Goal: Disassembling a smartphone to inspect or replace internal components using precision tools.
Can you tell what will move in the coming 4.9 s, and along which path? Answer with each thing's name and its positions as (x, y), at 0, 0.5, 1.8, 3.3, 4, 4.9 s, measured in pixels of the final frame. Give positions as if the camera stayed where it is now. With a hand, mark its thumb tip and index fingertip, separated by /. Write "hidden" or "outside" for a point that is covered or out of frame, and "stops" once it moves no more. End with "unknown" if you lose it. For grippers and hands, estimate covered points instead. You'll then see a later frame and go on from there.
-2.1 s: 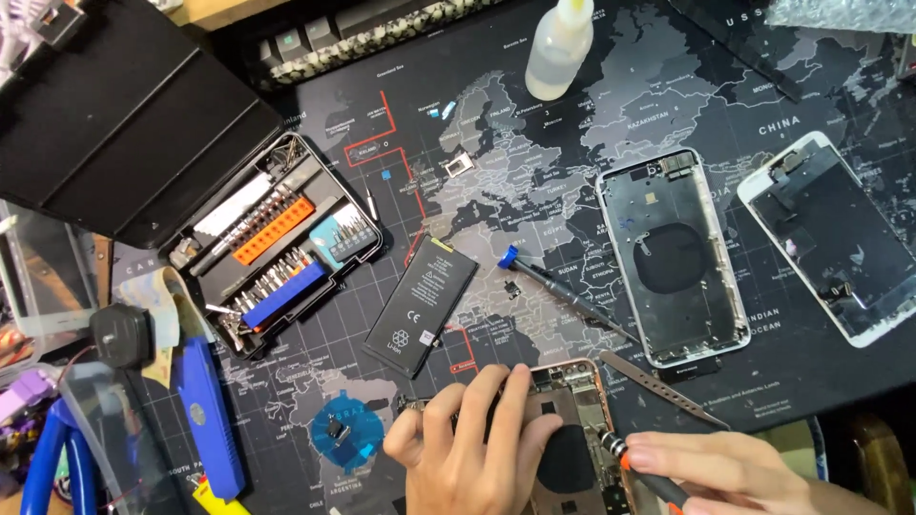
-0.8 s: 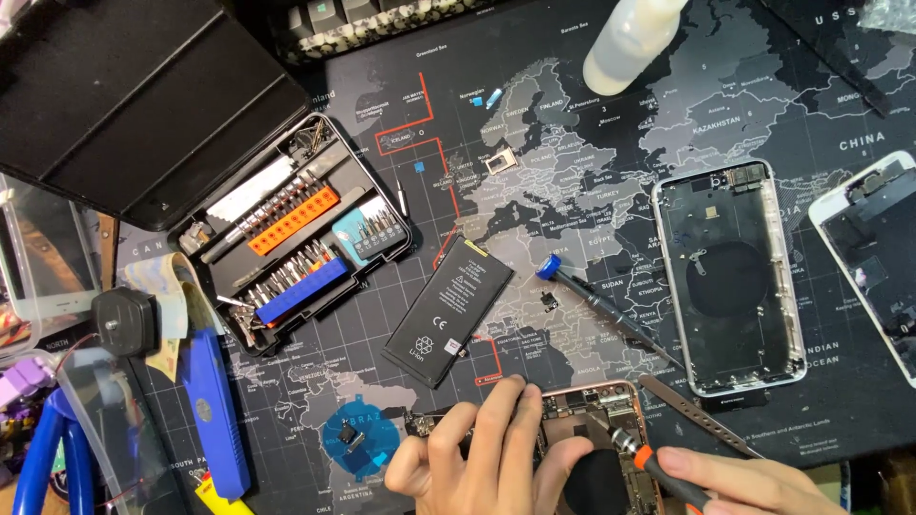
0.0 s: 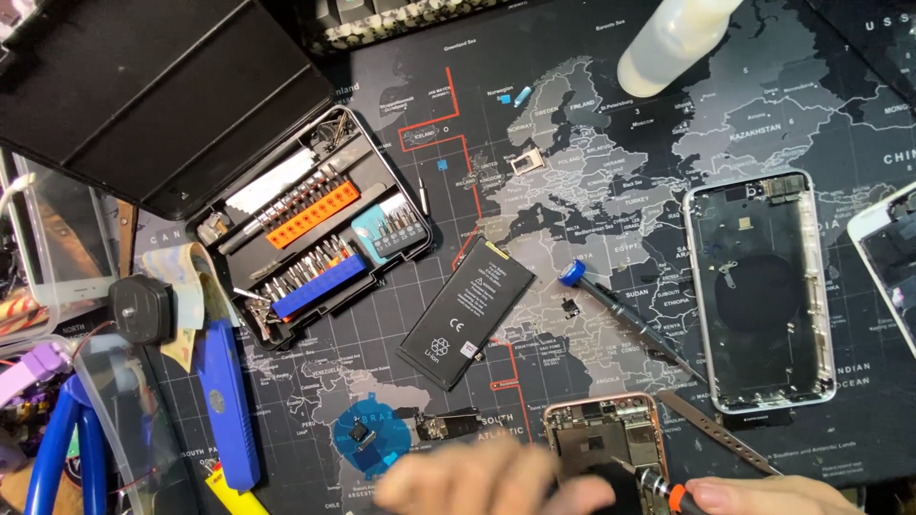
orange and black precision screwdriver: (687, 502) (671, 503) (626, 500) outside (571, 486) outside
left hand: (482, 474)/(459, 482) (605, 489)/(607, 470) (604, 487)/(576, 514) (567, 508)/(583, 503) (569, 512)/(586, 514) (550, 504)/(526, 494)
right hand: outside/(803, 467) outside/(658, 452) outside/(602, 455) outside/(516, 496) outside/(559, 493) outside

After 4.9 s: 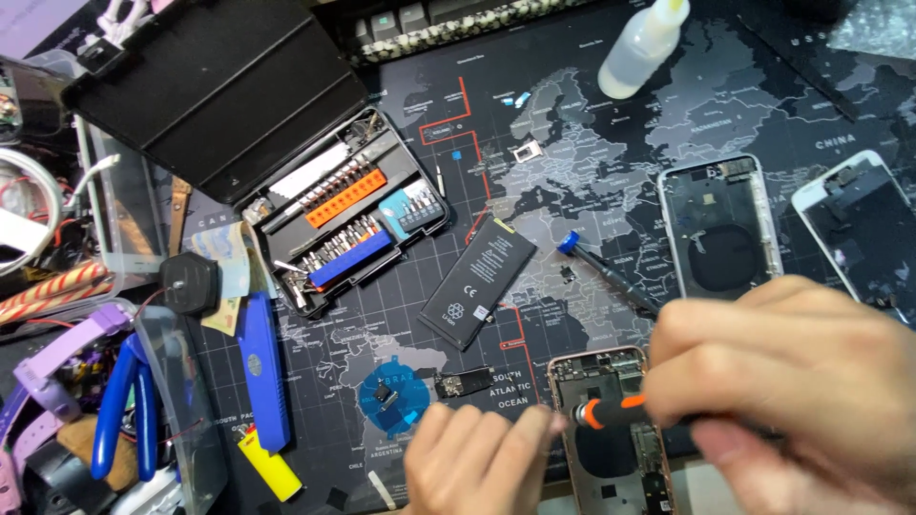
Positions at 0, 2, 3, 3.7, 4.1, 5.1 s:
orange and black precision screwdriver: (651, 408) (675, 356) (627, 382) (596, 390) (578, 395) hidden
left hand: (561, 418)/(538, 420) (471, 482)/(462, 462) (592, 460)/(581, 427) (587, 464)/(571, 444) (589, 466)/(568, 450) (595, 483)/(569, 443)
right hand: (692, 414)/(642, 417) (690, 381)/(660, 356) (606, 419)/(591, 397) (580, 437)/(542, 388) (583, 424)/(557, 403) (619, 432)/(576, 397)

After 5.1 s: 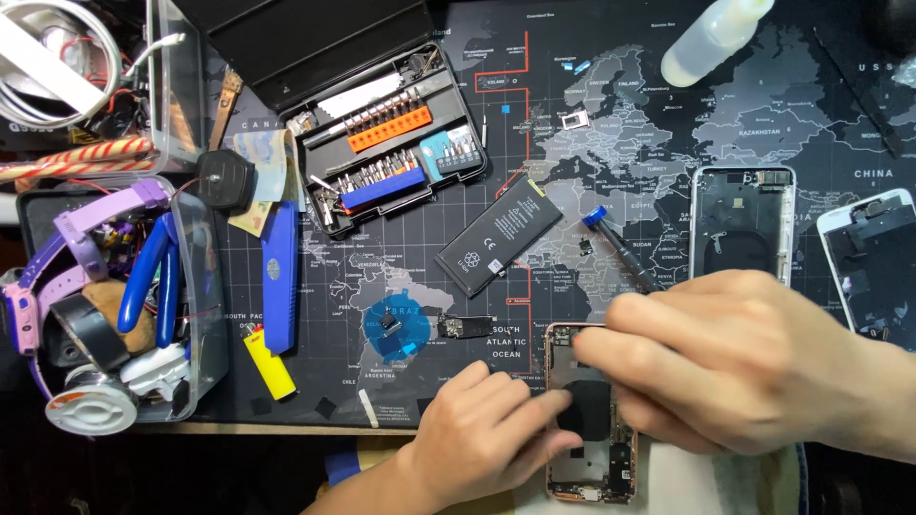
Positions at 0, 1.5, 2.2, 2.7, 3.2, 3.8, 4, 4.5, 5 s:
orange and black precision screwdriver: hidden (585, 408) (648, 377) (664, 362) (675, 350) (668, 353) (718, 377) (593, 365) (589, 376)
left hand: (577, 435)/(559, 399) (554, 402)/(547, 387) (394, 361)/(384, 354) (397, 363)/(382, 343) (381, 360)/(372, 349) (373, 352)/(370, 345) (375, 365)/(379, 356) (592, 436)/(584, 395) (588, 418)/(574, 387)
right hand: (620, 382)/(585, 346) (620, 444)/(576, 408) (683, 392)/(664, 376) unknown

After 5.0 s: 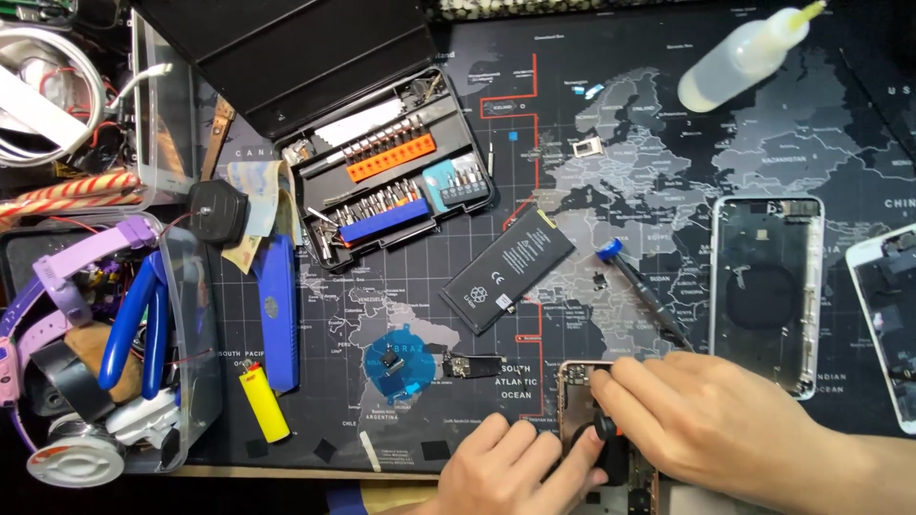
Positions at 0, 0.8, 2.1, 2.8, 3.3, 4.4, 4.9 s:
orange and black precision screwdriver: (607, 423) (680, 393) (614, 420) (611, 416) (621, 414) (616, 407) (603, 455)
left hand: (608, 474)/(591, 436) (603, 460)/(593, 419) (595, 461)/(581, 452) (587, 464)/(564, 477) (601, 466)/(558, 481) (601, 483)/(584, 449) (565, 442)/(559, 434)
right hand: (620, 395)/(609, 383) (667, 414)/(647, 390) (583, 473)/(571, 401) (604, 443)/(577, 399) (613, 449)/(582, 406) (646, 430)/(604, 396) (637, 476)/(598, 450)

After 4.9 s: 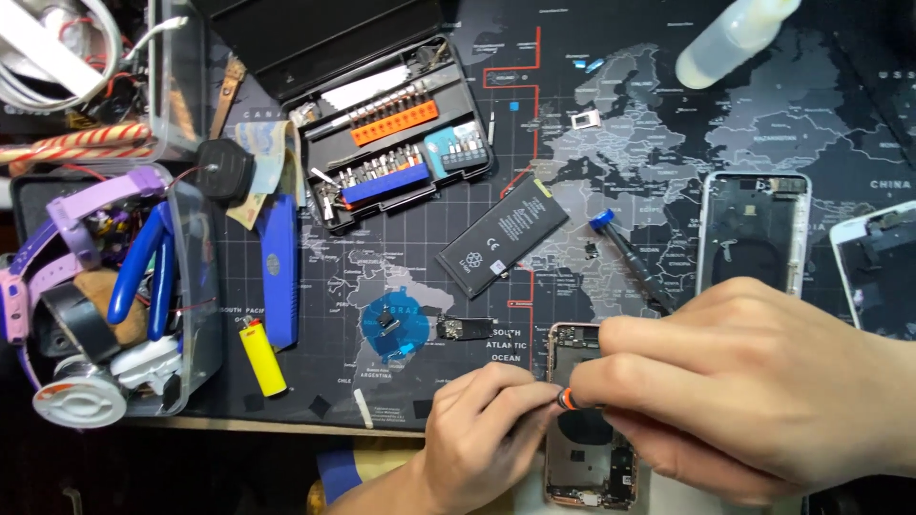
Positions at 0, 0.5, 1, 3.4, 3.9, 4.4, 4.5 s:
orange and black precision screwdriver: (594, 401) (738, 364) (764, 360) (753, 337) (664, 349) (647, 353) (646, 352)
left hand: (558, 398)/(552, 392) (525, 367)/(521, 357) (544, 367)/(542, 350) (417, 391)/(442, 380) (599, 345)/(601, 338) (591, 335)/(596, 333) (591, 335)/(596, 332)
right hand: (625, 417)/(589, 397) (719, 392)/(700, 362) (765, 390)/(757, 340) (770, 370)/(754, 334) (659, 364)/(663, 332) (686, 345)/(666, 337) (683, 345)/(666, 338)

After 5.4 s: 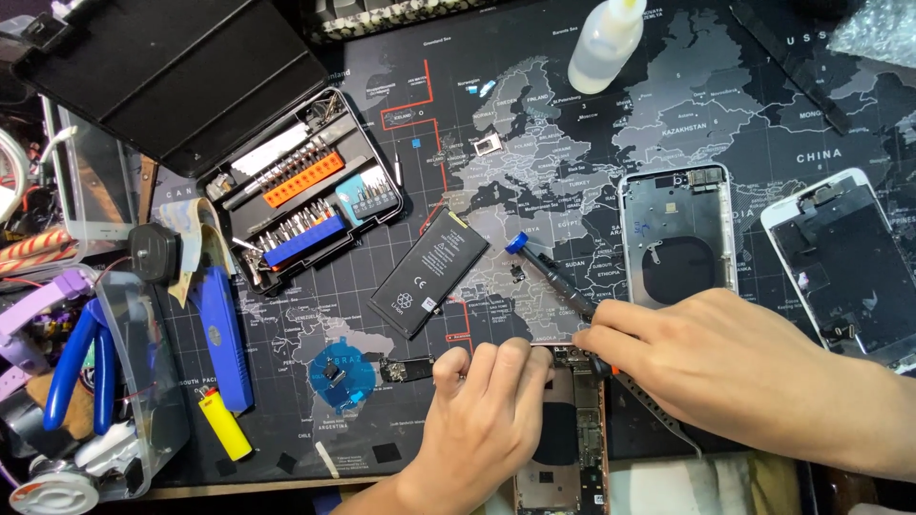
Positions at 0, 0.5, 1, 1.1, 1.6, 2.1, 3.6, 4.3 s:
left hand: (525, 365)/(536, 356) (542, 362)/(537, 362) (541, 365)/(537, 359) (542, 365)/(537, 357) (542, 363)/(535, 358) (541, 363)/(537, 360) (513, 363)/(524, 364) (533, 425)/(533, 377)

